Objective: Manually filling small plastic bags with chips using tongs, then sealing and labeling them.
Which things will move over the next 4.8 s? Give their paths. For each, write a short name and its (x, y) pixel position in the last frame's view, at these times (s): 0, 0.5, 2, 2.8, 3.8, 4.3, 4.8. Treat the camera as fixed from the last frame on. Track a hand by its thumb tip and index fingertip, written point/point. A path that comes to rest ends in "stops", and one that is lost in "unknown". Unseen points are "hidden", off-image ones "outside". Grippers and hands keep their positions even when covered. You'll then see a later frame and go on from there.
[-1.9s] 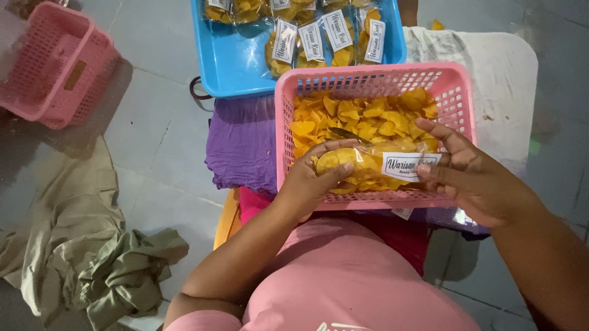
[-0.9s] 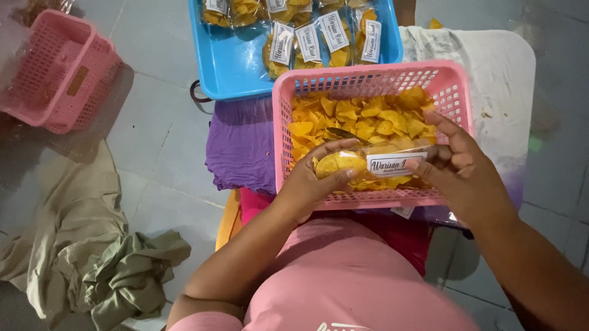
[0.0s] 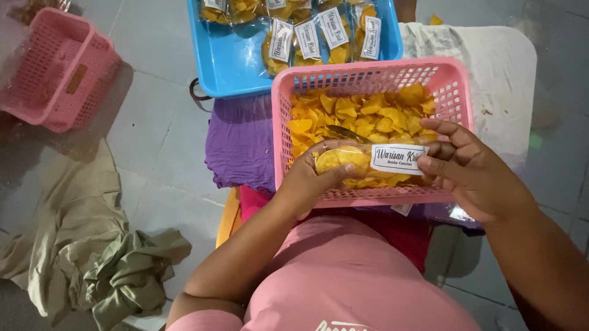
labeled bag of chips: (371, 159) (370, 161) (386, 164) (384, 169) (383, 162) (390, 175) (388, 179)
left hand: (351, 171)/(354, 147) (351, 171)/(354, 147) (375, 177)/(371, 156) (367, 176)/(375, 153) (362, 185)/(362, 147) (361, 195)/(364, 152) (379, 172)/(384, 166)
right hand: (432, 162)/(425, 123) (430, 166)/(424, 123) (419, 171)/(422, 121) (420, 177)/(437, 115) (446, 175)/(472, 140) (433, 185)/(432, 173) (423, 191)/(435, 179)

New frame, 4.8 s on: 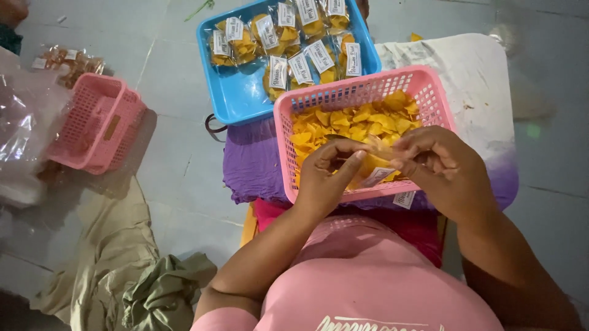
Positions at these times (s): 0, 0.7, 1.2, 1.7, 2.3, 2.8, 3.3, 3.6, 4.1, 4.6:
labeled bag of chips: (373, 166) (376, 175) (373, 165) (364, 163) (341, 164) (236, 67) (261, 72) (267, 78) stops
left hand: (359, 158)/(363, 152) (359, 155)/(363, 156) (358, 150)/(361, 148) (354, 161)/(351, 145) (339, 150)/(335, 139) (219, 50)/(219, 55) (232, 69)/(231, 71) (224, 72)/(218, 71) (325, 110)/(324, 91) (420, 200)/(429, 190)
right hand: (399, 169)/(406, 155) (394, 157)/(403, 148) (398, 154)/(387, 148) (384, 166)/(380, 147) (367, 151)/(371, 141) (451, 148)/(454, 132) unknown

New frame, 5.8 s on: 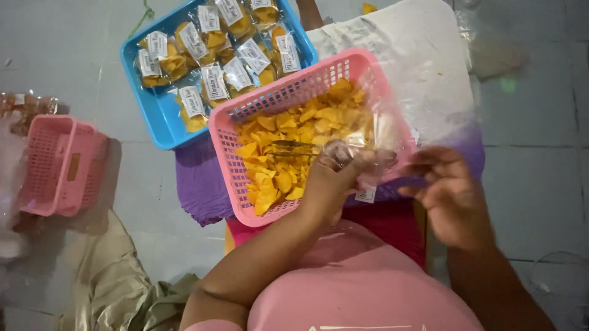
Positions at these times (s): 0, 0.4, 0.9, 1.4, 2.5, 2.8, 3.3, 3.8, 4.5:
empty clear plastic bag: (373, 133) (371, 140) (374, 151) (327, 135) (328, 126) (326, 149) (239, 149) (252, 170) (254, 132)
clear plastic wrapper: hidden hidden (382, 203) (353, 171) (342, 164) (334, 162) (375, 150) (552, 195) (465, 264)
left hand: (369, 157)/(361, 160) (383, 180)/(373, 173) (360, 180)/(364, 172) (321, 146)/(314, 158) (330, 161)/(324, 170) (300, 172)/(304, 171) (239, 162)/(248, 162) (250, 164)/(249, 158) (270, 153)/(270, 151)
right hand: (421, 197)/(427, 152) (377, 222)/(402, 150) (391, 173)/(387, 171) (368, 195)/(370, 182) (354, 178)/(376, 149) (390, 154)/(388, 147) (426, 130)/(423, 109) (584, 171)/(576, 170) (503, 196)/(493, 188)

